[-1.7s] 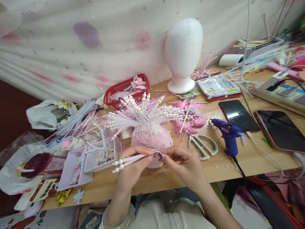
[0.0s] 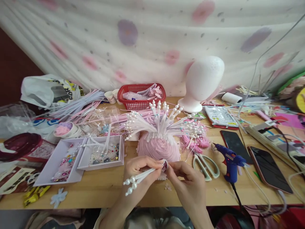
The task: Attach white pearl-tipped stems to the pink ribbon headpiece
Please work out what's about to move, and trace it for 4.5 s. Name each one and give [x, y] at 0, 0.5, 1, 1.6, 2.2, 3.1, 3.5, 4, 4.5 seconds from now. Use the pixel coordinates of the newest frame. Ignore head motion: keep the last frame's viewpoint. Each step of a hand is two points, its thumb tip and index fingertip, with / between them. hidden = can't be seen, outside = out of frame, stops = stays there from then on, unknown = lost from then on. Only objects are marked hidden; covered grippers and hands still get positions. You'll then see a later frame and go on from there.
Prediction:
white pearl-tipped stem bundle: [143, 175] [139, 176] [136, 174] [136, 174] [140, 176] [148, 179] [144, 167] [151, 153] [155, 152]
left hand: [161, 166]/[163, 170] [153, 163]/[158, 165] [147, 161]/[153, 160] [150, 163]/[154, 165] [153, 165]/[157, 164] [162, 169]/[167, 170] [160, 164]/[162, 163] [167, 159]/[166, 157] [170, 158]/[168, 160]
right hand: [168, 165]/[166, 169] [161, 167]/[160, 173] [156, 167]/[155, 174] [159, 165]/[153, 162] [161, 166]/[157, 164] [169, 170]/[167, 180] [168, 166]/[164, 175] [168, 167]/[169, 181] [167, 164]/[170, 179]

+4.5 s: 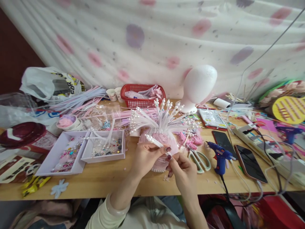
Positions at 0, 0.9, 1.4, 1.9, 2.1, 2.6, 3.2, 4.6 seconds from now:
white pearl-tipped stem bundle: [158, 144] [152, 143] [143, 137] [137, 125] [137, 119] [144, 117] [146, 119] [118, 140]
left hand: [172, 147]/[170, 151] [163, 146]/[163, 144] [149, 139]/[150, 138] [142, 126]/[145, 125] [144, 122]/[144, 123] [146, 122]/[148, 123] [148, 124]/[150, 121] [132, 141]/[125, 140]
right hand: [168, 155]/[170, 168] [166, 155]/[166, 161] [164, 155]/[162, 157] [171, 149]/[170, 149] [170, 148]/[171, 148] [170, 147]/[171, 148] [169, 147]/[170, 148] [184, 156]/[180, 160]

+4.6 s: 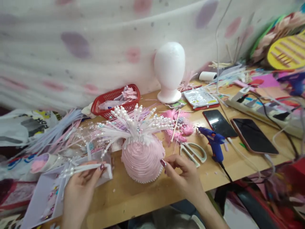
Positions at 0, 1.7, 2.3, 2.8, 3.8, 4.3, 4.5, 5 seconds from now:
white pearl-tipped stem bundle: [87, 168] [106, 176] [106, 170] [108, 169] [111, 173] [112, 173] [112, 173] [115, 172]
blue hot glue gun: [213, 139] [166, 182] hidden hidden [146, 199] [146, 196] [146, 194] [141, 209]
left hand: [104, 163]/[99, 163] [109, 176]/[111, 173] [105, 170]/[111, 168] [105, 170]/[111, 167] [107, 174]/[114, 170] [109, 173]/[115, 172] [112, 173]/[115, 172] [114, 171]/[116, 172]
right hand: [164, 161]/[162, 166] [167, 190]/[156, 187] unknown

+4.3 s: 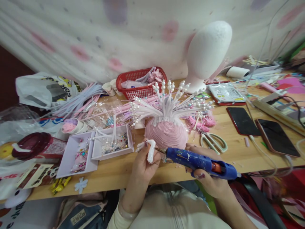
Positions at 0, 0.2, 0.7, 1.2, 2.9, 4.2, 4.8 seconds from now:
white pearl-tipped stem bundle: [148, 144] [148, 144] [148, 144] [150, 143] [177, 146] [222, 158] [216, 138]
blue hot glue gun: [199, 163] [199, 161] [202, 170] [208, 174] [248, 137] stops
left hand: [149, 143]/[148, 145] [151, 143]/[148, 144] [150, 142]/[147, 145] [152, 141]/[148, 146] [181, 138]/[190, 137] [210, 142]/[219, 145] [203, 134]/[206, 137]
right hand: [196, 174]/[190, 173] [194, 169]/[190, 171] [200, 182]/[189, 175] [204, 189]/[194, 178] unknown

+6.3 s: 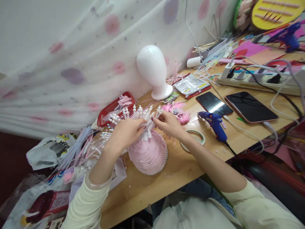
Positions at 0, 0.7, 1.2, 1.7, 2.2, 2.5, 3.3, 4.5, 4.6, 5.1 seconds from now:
thin wooden stick: [173, 108] [173, 108] [173, 108] [173, 108] [173, 108] [172, 117] [211, 122] [180, 140] [184, 134] [174, 140]
left hand: [142, 126]/[146, 123] [140, 127]/[145, 125] [142, 126]/[147, 121] [148, 121]/[149, 115] [148, 121]/[151, 122] [148, 121]/[150, 124] [148, 122]/[149, 126] [146, 123]/[146, 130] [146, 123]/[146, 128] [146, 125]/[149, 125]
right hand: [154, 119]/[156, 122] [148, 122]/[150, 123] [148, 123]/[145, 123] [150, 124]/[147, 126] [151, 126]/[149, 128] [172, 112]/[174, 118] [200, 128]/[192, 125] [163, 141]/[165, 151] [166, 136]/[164, 145] [156, 142]/[159, 148]

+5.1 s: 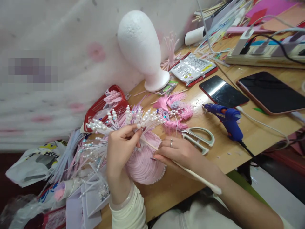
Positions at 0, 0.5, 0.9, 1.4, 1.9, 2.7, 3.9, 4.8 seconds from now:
white pearl-tipped stem bundle: [142, 129] [138, 132] stops
thin wooden stick: [181, 167] [187, 171] [190, 163] [181, 165] [185, 159] [184, 160] [195, 176] [183, 153]
left hand: [140, 130]/[143, 130] [137, 133]/[139, 130] [138, 133]/[139, 132] [139, 132]/[137, 133] [139, 132]/[136, 134] [140, 132]/[138, 133] stops
right hand: [155, 155]/[159, 160] [163, 157]/[162, 162] [167, 152]/[164, 158] [159, 154]/[157, 158] [165, 147]/[162, 155] [166, 147]/[160, 155] [173, 166]/[167, 163] [170, 138]/[166, 147]

